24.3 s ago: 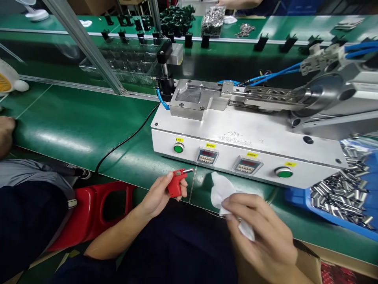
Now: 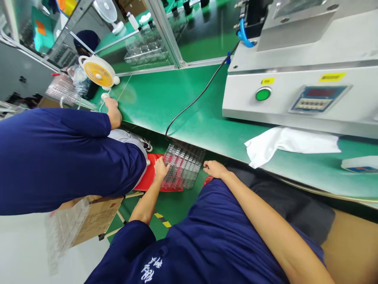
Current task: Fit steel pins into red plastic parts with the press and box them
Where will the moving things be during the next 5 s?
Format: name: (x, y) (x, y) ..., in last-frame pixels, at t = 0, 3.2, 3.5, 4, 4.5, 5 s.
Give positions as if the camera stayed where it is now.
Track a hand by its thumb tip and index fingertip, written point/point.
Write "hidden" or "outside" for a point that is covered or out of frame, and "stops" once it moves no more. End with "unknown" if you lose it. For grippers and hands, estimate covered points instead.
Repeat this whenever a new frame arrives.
left hand: (169, 162)/(164, 158) (212, 192)/(226, 189) (227, 195)/(232, 194) (247, 211)/(252, 215) (274, 218)/(265, 214) outside
right hand: (202, 172)/(204, 168) (377, 254)/outside unknown

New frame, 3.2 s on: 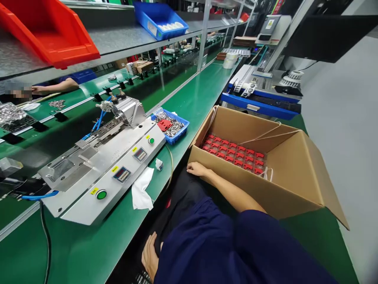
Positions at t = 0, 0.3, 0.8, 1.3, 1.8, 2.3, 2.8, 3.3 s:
red plastic part: hidden hidden hidden (215, 131) (163, 182) (118, 189) (125, 177) (123, 179)
small white glue bottle: (159, 164) (159, 164) (159, 164) (159, 164) (159, 164) (158, 162) (154, 150) (155, 158)
left hand: (159, 247)/(159, 229) (163, 230)/(164, 223) (173, 216)/(176, 212) (170, 205)/(171, 206) (151, 178)/(167, 183) (118, 187)/(117, 188) (125, 176)/(123, 179) (127, 180)/(120, 180)
right hand: (183, 171)/(184, 169) (210, 145)/(209, 147) (209, 152)/(210, 150) (210, 128)/(212, 133) (160, 190)/(152, 190) (152, 163)/(152, 161) (143, 146)/(148, 152) (141, 156)/(148, 159)

